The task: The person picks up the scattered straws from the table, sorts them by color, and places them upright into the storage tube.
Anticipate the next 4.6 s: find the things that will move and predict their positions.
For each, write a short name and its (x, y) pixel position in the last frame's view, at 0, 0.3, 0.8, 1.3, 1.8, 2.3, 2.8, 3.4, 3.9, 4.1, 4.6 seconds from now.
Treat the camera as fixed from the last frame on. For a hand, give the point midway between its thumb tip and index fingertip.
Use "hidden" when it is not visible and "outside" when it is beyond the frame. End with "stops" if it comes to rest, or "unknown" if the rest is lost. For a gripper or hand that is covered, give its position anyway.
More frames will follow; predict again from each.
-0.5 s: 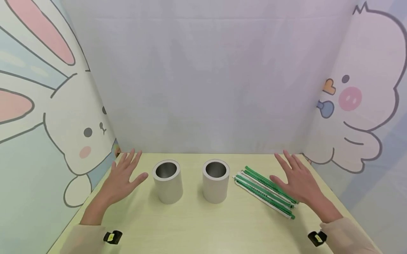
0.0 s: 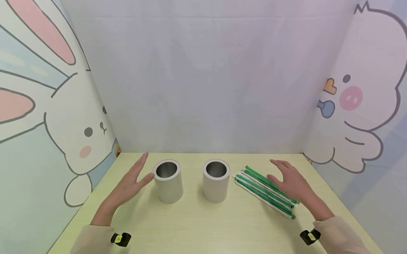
green wrapped straw: (271, 183) (271, 183) (271, 183) (271, 183) (271, 183) (271, 183) (271, 183) (270, 184) (271, 184) (271, 182) (263, 171)
left hand: (148, 165) (149, 165) (151, 167) stops
right hand: (272, 170) (267, 171) (265, 172) (266, 171) (266, 172) (268, 174) (269, 178) (269, 181) (270, 181) (270, 180) (262, 170)

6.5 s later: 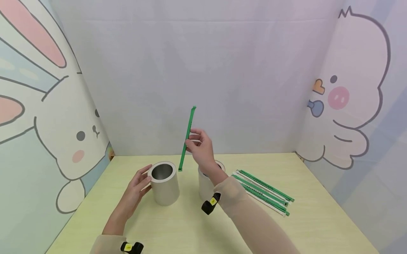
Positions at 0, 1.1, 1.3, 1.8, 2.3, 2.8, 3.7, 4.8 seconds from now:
green wrapped straw: (187, 139) (176, 151) (174, 155) (165, 169) stops
right hand: (187, 135) (175, 148) (173, 152) (184, 146) (239, 153) (257, 174) (261, 181) (262, 179)

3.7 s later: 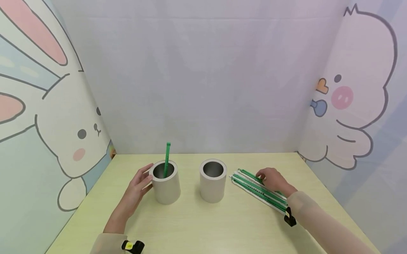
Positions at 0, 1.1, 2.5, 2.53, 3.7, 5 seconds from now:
green wrapped straw: (267, 184) (267, 183) (217, 147) (215, 146) (186, 136) (168, 167)
right hand: (262, 181) (263, 179) (218, 139) (217, 138) (187, 130) (176, 146)

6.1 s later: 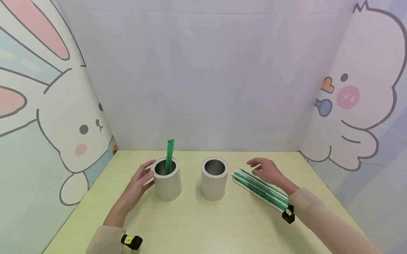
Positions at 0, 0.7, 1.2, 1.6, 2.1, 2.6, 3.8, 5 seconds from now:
green wrapped straw: (266, 185) (266, 185) (267, 184) (266, 184) (266, 184) (259, 173) (207, 145) (178, 139)
right hand: (252, 169) (262, 180) (263, 181) (264, 181) (264, 180) (254, 169) (206, 140) (178, 134)

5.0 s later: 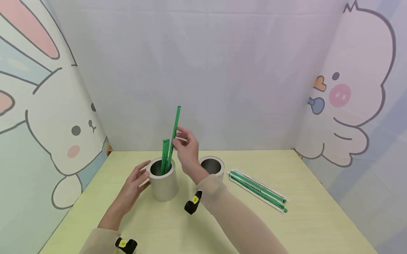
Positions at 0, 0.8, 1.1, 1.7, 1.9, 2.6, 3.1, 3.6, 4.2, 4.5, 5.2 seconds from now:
green wrapped straw: (174, 139) (167, 166) stops
green wrapped straw: (258, 186) (258, 186) (258, 186) (258, 186) (258, 186) (258, 186) (259, 185) (252, 181) (240, 171) (228, 167) (194, 144)
right hand: (173, 134) (181, 145) (215, 148) (247, 174) (251, 180) (253, 184) (255, 180) (247, 175) (237, 166) (226, 161) (193, 137)

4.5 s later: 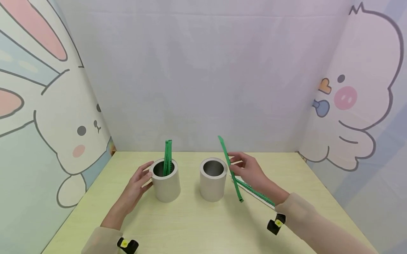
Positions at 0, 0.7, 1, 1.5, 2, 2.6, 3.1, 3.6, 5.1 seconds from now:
green wrapped straw: (231, 169) (196, 146) (184, 138) (173, 141) (170, 152) (157, 167) stops
right hand: (229, 162) (196, 138) (185, 131) (173, 136) (169, 147) (188, 142) (225, 156) (245, 177) (254, 191)

